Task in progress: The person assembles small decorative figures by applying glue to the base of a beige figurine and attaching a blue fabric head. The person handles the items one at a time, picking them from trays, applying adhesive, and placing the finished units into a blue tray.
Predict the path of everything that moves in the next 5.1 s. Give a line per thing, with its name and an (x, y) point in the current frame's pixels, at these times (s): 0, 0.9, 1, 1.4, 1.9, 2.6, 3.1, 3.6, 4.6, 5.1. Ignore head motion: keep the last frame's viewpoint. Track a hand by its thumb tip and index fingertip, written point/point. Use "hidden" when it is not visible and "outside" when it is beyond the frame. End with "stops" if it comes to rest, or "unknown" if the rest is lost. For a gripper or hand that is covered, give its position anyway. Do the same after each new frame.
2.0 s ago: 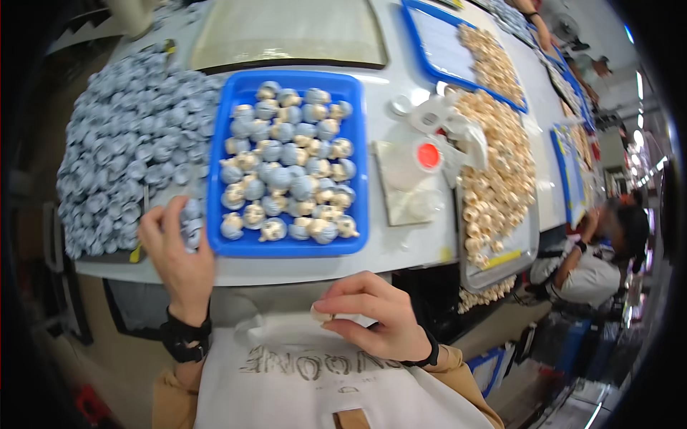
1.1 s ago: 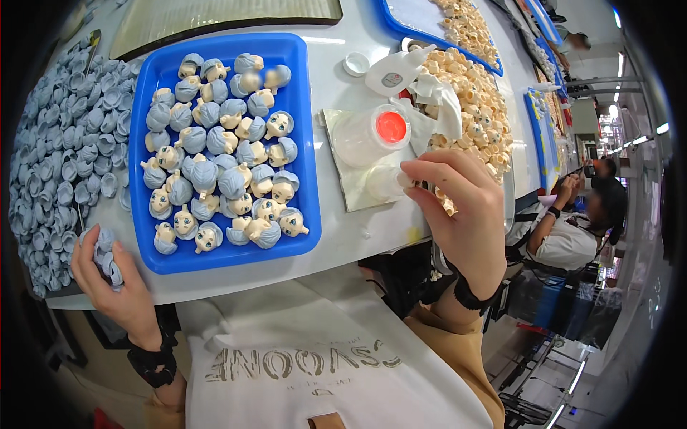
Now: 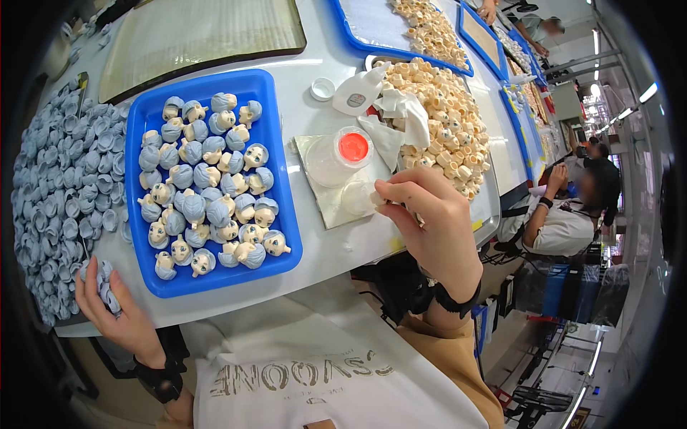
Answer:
bunch of blue doll hair pieces: (104, 285) (98, 309) (89, 310) (75, 294) (81, 282) (80, 273) (163, 304) (214, 318) (89, 280) (120, 306)
beige doll head: (379, 197) (409, 184) (425, 191) (433, 209) (425, 203) (379, 199) (388, 197) (294, 329) (271, 242) (242, 296)
blue doll hair piece: hidden hidden hidden hidden hidden hidden hidden hidden (101, 254) (107, 269)
left hand: (107, 275)/(92, 261) (70, 297)/(69, 270) (63, 302)/(65, 272) (57, 281)/(62, 248) (52, 267)/(53, 240) (57, 265)/(65, 234) (129, 269)/(169, 251) (179, 273)/(229, 270) (59, 265)/(72, 234) (81, 265)/(119, 266)
right hand: (388, 206)/(389, 194) (411, 199)/(418, 172) (430, 202)/(433, 172) (459, 212)/(421, 195) (459, 195)/(412, 201) (389, 209)/(385, 189) (402, 206)/(401, 184) (300, 356)/(295, 303) (272, 270)/(277, 216) (245, 326)/(237, 272)

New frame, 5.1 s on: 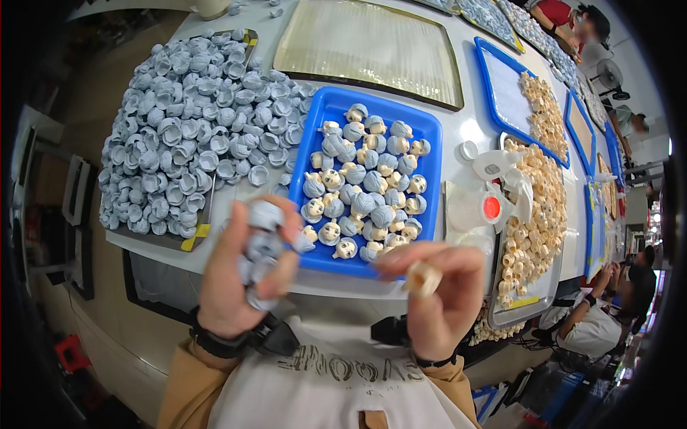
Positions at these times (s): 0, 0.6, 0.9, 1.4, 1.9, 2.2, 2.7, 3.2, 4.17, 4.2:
bunch of blue doll hair pieces: (261, 253) (335, 303) (338, 311) (329, 296) (341, 326) (334, 324) (246, 302) (270, 328) (194, 318) (194, 319)
beige doll head: (423, 279) (450, 285) (390, 286) (378, 301) (380, 295) (382, 295) hidden hidden (300, 238) (303, 238)
blue doll hair piece: hidden (366, 265) (371, 271) (367, 292) (370, 298) (373, 296) hidden hidden hidden hidden
blue doll hair piece: (230, 213) (229, 231) (229, 231) (229, 231) (229, 231) (229, 231) (229, 231) (229, 231) hidden hidden
left hand: (229, 198)/(282, 219) (340, 257)/(374, 274) (349, 270)/(374, 273) (355, 296)/(371, 296) (354, 276)/(381, 296) (342, 276)/(357, 298) (239, 290)/(263, 256) (283, 290)/(310, 290) (179, 310)/(181, 298) (179, 311)/(180, 299)
right hand: (410, 303)/(429, 261) (426, 295)/(462, 273) (391, 298)/(398, 272) (378, 318)/(384, 284) (353, 320)/(380, 263) (365, 299)/(387, 265) (314, 328)/(303, 280) (285, 308)/(272, 276) (279, 227)/(276, 217) (284, 229)/(281, 217)

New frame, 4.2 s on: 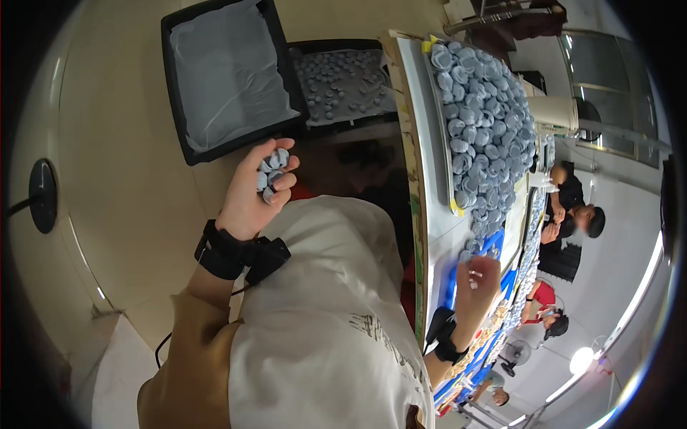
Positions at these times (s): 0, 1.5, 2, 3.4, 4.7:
bunch of blue doll hair pieces: (272, 174) (238, 141) (355, 209) (476, 282) (492, 308)
beige doll head: (474, 282) (439, 272) (430, 262) hidden hidden
white glue bottle: hidden hidden hidden (487, 326) (450, 369)
left hand: (273, 147)/(289, 143) (234, 120)/(251, 115) (373, 191)/(373, 195) (499, 262)/(479, 275) (505, 307)/(482, 304)
right hand: (465, 265)/(472, 261) (441, 279)/(444, 263) (423, 273)/(437, 252) (480, 323)/(483, 323) (436, 372)/(445, 366)

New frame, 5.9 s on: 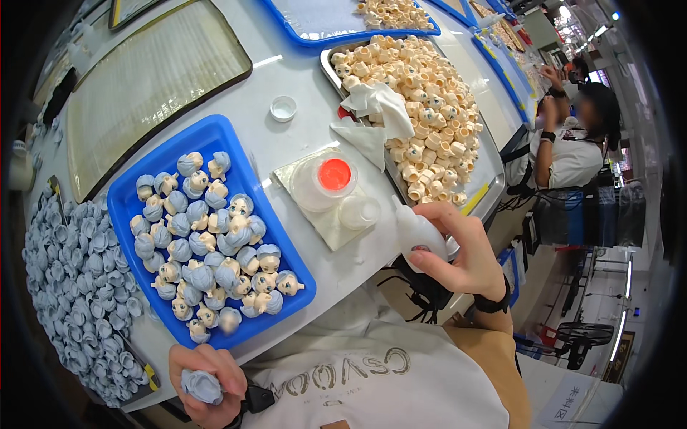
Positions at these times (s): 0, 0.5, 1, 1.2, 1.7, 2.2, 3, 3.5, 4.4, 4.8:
bunch of blue doll hair pieces: (202, 386) (208, 380) (204, 381) (200, 382) (232, 388) (268, 360) (256, 359) (235, 358) (254, 352) (258, 365)
white glue bottle: (421, 236) (420, 247) (369, 106) (324, 115) (316, 119) stops
beige doll head: hidden hidden hidden hidden (459, 201) (328, 344) (321, 367) (385, 212) (333, 347) (304, 356)
blue doll hair piece: hidden hidden hidden hidden hidden (305, 351) (292, 354) (263, 352) (292, 340) (291, 354)
left hand: (191, 409)/(213, 368) (192, 394)/(212, 363) (192, 396)/(217, 364) (184, 401)/(208, 364) (235, 407)/(246, 364) (307, 375)/(291, 336) (300, 379)/(276, 335) (268, 376)/(247, 331) (295, 364)/(280, 320) (302, 372)/(286, 333)
right hand: (415, 256)/(414, 213) (414, 264)/(411, 229) (369, 116)/(374, 86) (325, 128)/(331, 94) (458, 213)/(461, 193) (335, 360)/(314, 340) (334, 354)/(318, 339) (390, 224)/(387, 198) (335, 351)/(322, 330) (314, 365)/(297, 340)

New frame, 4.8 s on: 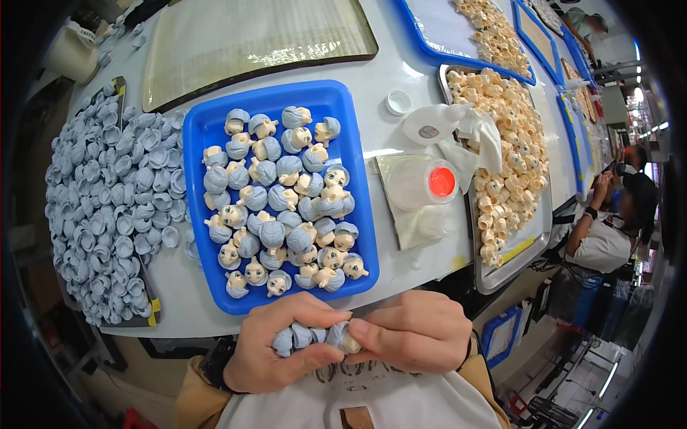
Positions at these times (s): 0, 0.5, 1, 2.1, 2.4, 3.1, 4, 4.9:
bunch of blue doll hair pieces: (298, 338) (293, 332) hidden (298, 344) (298, 336) (295, 335) (306, 331) (315, 329)
beige doll head: (351, 340) (348, 329) (272, 227) hidden hidden hidden hidden hidden
beige doll head: hidden hidden hidden (395, 363) (345, 338) (353, 327) (350, 324) (346, 330)
blue doll hair piece: hidden hidden hidden (329, 335) (335, 319) hidden (334, 320) hidden
left hand: (343, 356)/(340, 314) (318, 331)/(325, 320) unknown
right hand: (352, 352)/(356, 323) (333, 340)/(346, 304) (277, 253)/(293, 231) (401, 376)/(393, 371) (363, 349)/(357, 342) (351, 337)/(357, 309) (338, 339)/(348, 301) (353, 341)/(351, 328)

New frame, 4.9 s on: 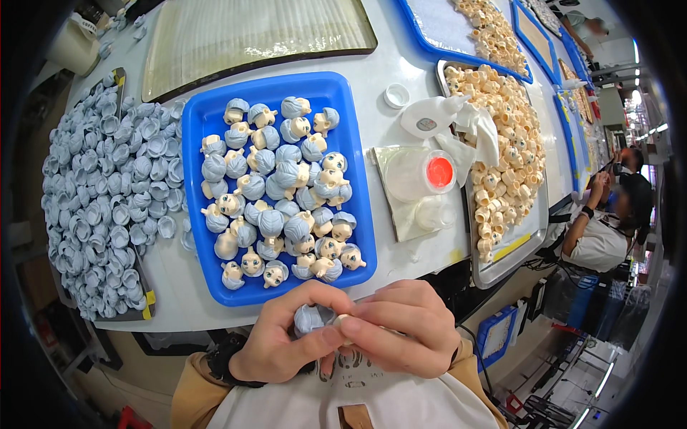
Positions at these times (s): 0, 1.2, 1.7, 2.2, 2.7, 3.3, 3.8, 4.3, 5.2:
bunch of blue doll hair pieces: (312, 320) (303, 318) (302, 318) (302, 327) (314, 337) (305, 323) (253, 303) (305, 312) (295, 315)
beige doll head: hidden (453, 221) (466, 226) (377, 334) (368, 333) (352, 323) (329, 178) hidden hidden
beige doll head: hidden hidden hidden hidden hidden hidden hidden (483, 246) (464, 224)
blue doll hair piece: hidden (335, 315) (334, 311) (346, 326) (352, 332) (343, 330) (315, 185) hidden hidden
left hand: (338, 330)/(349, 310) (347, 341)/(332, 295) (331, 335)/(335, 290) (354, 348)/(329, 307) (358, 353)/(344, 320) (347, 348)/(331, 318) (243, 292)/(254, 270) (335, 333)/(333, 283) (316, 328)/(332, 284)
right hand: (350, 333)/(349, 317) (452, 232)/(467, 211) (452, 240)/(478, 224) (370, 357)/(383, 312) (367, 353)/(375, 320) (333, 356)/(344, 300) (321, 257)/(319, 220) (483, 256)/(491, 253) (465, 241)/(473, 215)

